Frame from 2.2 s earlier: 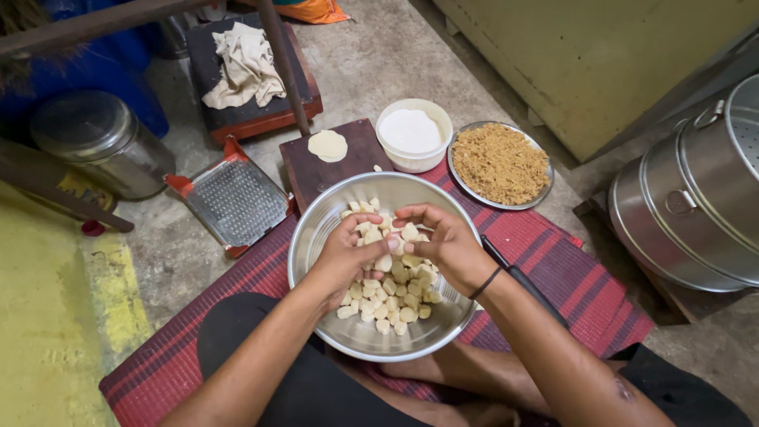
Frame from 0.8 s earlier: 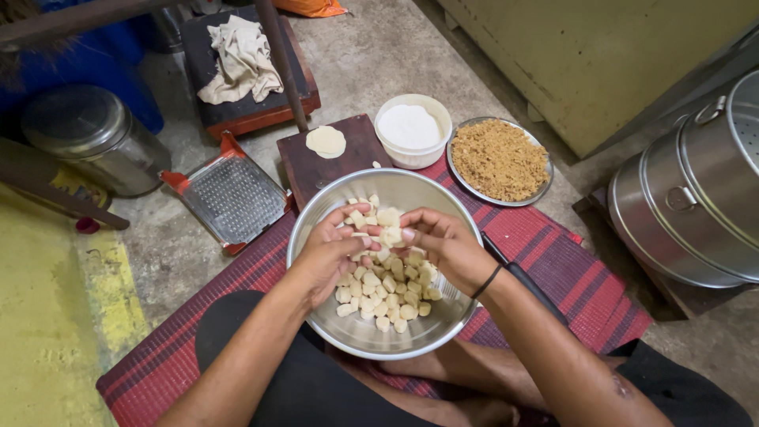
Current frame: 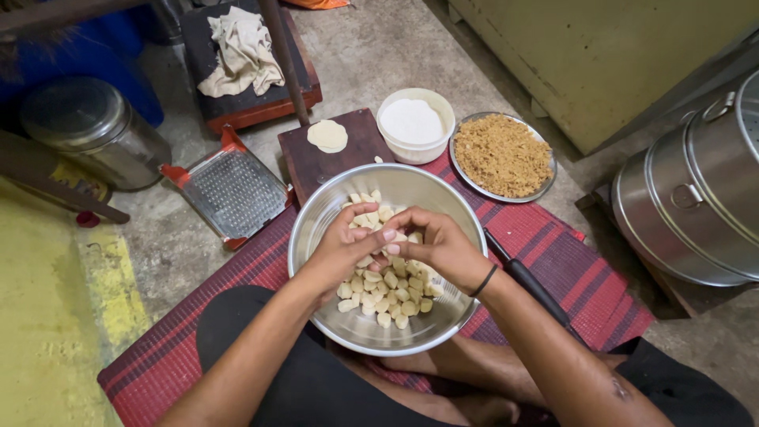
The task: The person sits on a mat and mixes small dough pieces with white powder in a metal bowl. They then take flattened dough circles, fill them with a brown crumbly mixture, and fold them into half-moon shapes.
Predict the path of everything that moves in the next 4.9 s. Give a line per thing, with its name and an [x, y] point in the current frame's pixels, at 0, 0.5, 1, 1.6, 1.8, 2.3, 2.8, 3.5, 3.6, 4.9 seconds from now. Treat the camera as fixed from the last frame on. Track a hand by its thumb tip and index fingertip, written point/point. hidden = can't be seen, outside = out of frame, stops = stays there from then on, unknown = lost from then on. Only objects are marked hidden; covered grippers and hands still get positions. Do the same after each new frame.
left hand: [384, 233]/[377, 209] [373, 235]/[378, 216] [350, 196]/[360, 234] [338, 198]/[341, 250] [324, 199]/[340, 250] [333, 204]/[343, 244] [357, 232]/[362, 243] [337, 207]/[338, 241] [347, 201]/[356, 214] [360, 209]/[374, 225]
right hand: [392, 250]/[386, 233] [427, 197]/[415, 210] [436, 176]/[445, 227] [428, 187]/[435, 225] [436, 187]/[446, 228] [416, 201]/[408, 219] [396, 138]/[414, 116] [433, 81]/[427, 76] [430, 89]/[417, 85] [383, 227]/[398, 232]

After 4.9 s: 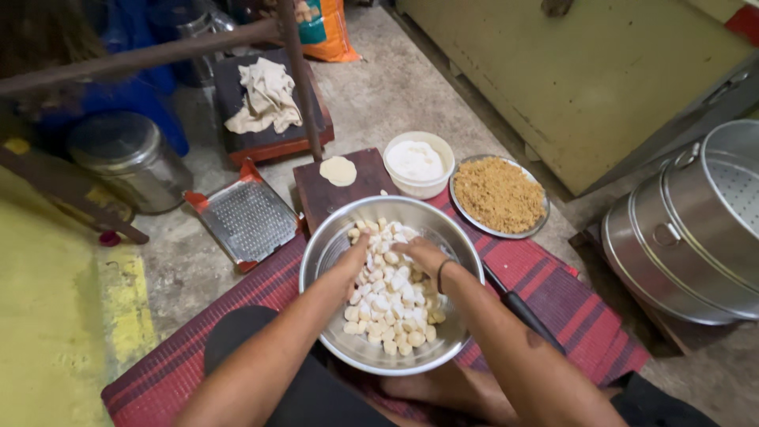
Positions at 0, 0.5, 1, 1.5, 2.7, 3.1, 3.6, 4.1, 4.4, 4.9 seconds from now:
pile of small dough pieces: [391, 287] [393, 289] [394, 315] [391, 323] [390, 317] [391, 308] [390, 322] [387, 326] [386, 327] [383, 316]
left hand: [369, 233]/[380, 248] [385, 242]/[399, 249] [371, 305]/[378, 277] [363, 292]/[378, 301] [356, 267]/[368, 278] [366, 253]/[387, 263] [388, 302]/[387, 262] [365, 288]/[361, 273] [353, 321]/[358, 326] [367, 291]/[384, 296]
right hand: [390, 248]/[402, 254] [402, 267]/[403, 240] [425, 312]/[420, 265] [410, 301]/[416, 303] [413, 268]/[411, 265] [394, 272]/[394, 251] [410, 299]/[396, 275] [423, 299]/[431, 278] [425, 309]/[422, 314] [393, 321]/[385, 303]

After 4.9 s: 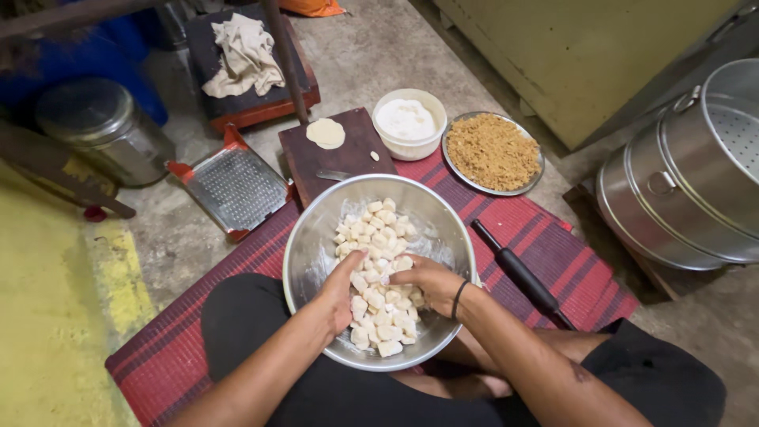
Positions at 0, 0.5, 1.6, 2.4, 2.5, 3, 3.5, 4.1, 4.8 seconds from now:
pile of small dough pieces: [378, 278] [375, 261] stops
left hand: [362, 252]/[379, 258] [358, 218]/[367, 186] [382, 252]/[370, 221] [373, 229]/[369, 211] [367, 225]/[363, 210] [374, 230]/[368, 218] [357, 236]/[352, 210] [379, 245]/[380, 223] [380, 245]/[374, 231]
right hand: [389, 280]/[381, 264] [395, 225]/[384, 185] [383, 269]/[380, 230] [385, 234]/[376, 214] [385, 240]/[379, 216] [375, 254]/[368, 226] [376, 256]/[368, 216] [392, 229]/[383, 218] [392, 254]/[383, 215]

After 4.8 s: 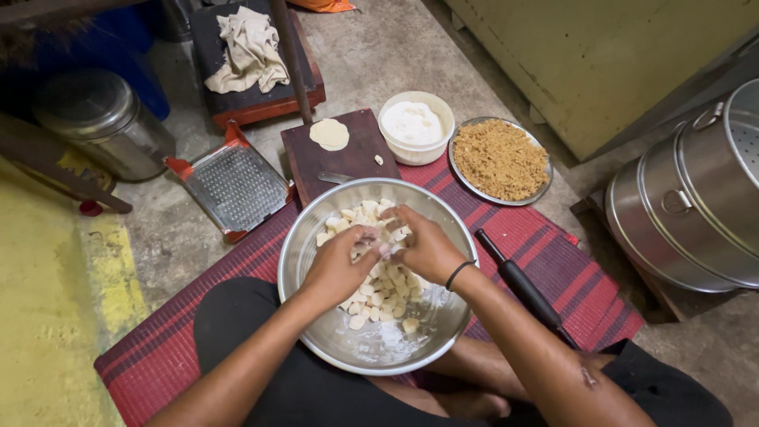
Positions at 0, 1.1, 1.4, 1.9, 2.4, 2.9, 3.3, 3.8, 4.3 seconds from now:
pile of small dough pieces: [374, 263] [378, 274] [378, 274] [377, 279] [385, 290] [384, 289] [387, 295] [385, 287] [384, 289]
left hand: [379, 251]/[374, 236] [365, 229]/[384, 250] [381, 261]/[386, 250] [343, 250]/[354, 244] [340, 269]/[371, 281] [360, 264]/[369, 256] [349, 286]/[358, 291] [374, 272]/[388, 283] [371, 257]/[364, 230]
right hand: [392, 260]/[384, 220] [378, 261]/[372, 263] [384, 282]/[381, 248] [411, 237]/[406, 213] [376, 248]/[386, 253] [392, 272]/[374, 244] [418, 264]/[421, 263] [391, 269]/[384, 241] [383, 285]/[371, 250]

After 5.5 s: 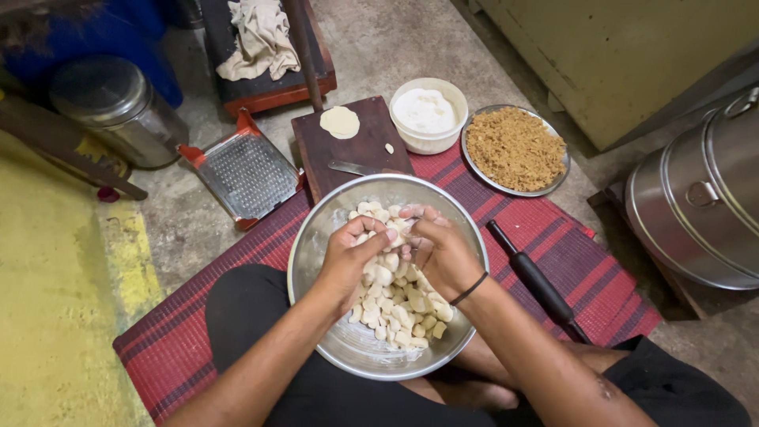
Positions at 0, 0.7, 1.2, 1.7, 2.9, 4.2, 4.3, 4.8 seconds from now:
left hand: [390, 236]/[387, 235] [372, 230]/[372, 209] [341, 225]/[341, 267] [349, 292]/[349, 272] [379, 251]/[376, 246] [390, 261]/[390, 248] [383, 256]/[387, 247] [384, 254]/[394, 248]
right hand: [413, 228]/[405, 217] [432, 208]/[423, 213] [445, 206]/[450, 242] [425, 237]/[421, 221] [400, 269]/[391, 241] [408, 259]/[401, 238] [412, 259]/[403, 237] [413, 254]/[406, 229]

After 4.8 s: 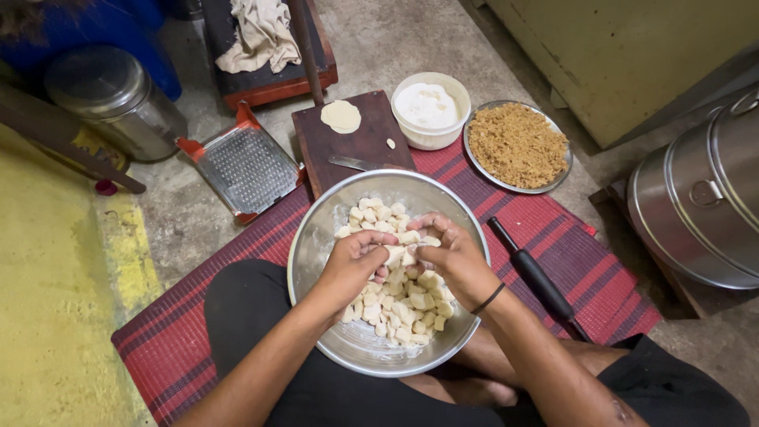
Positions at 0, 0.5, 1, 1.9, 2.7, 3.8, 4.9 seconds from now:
large steel mixing bowl: [388, 273] [388, 273] [388, 273] [388, 273] [388, 273] [401, 273] [211, 116]
pile of small dough pieces: [395, 273] [393, 271] [398, 274] [384, 263] [397, 274] [402, 269] [220, 125]
single small oval dough piece: [390, 144] [390, 144] [390, 144] [390, 144] [390, 144] [390, 144] [333, 73]
left hand: [386, 252]/[397, 246] [363, 229]/[373, 248] [372, 211]/[367, 252] [409, 318]/[410, 285] [421, 271]/[423, 266] [353, 239]/[330, 201] [175, 164]/[169, 184]
right hand: [416, 252]/[409, 226] [431, 222]/[412, 234] [422, 218]/[428, 250] [423, 316]/[427, 297] [441, 270]/[429, 256] [494, 249]/[502, 229] [353, 93]/[352, 78]

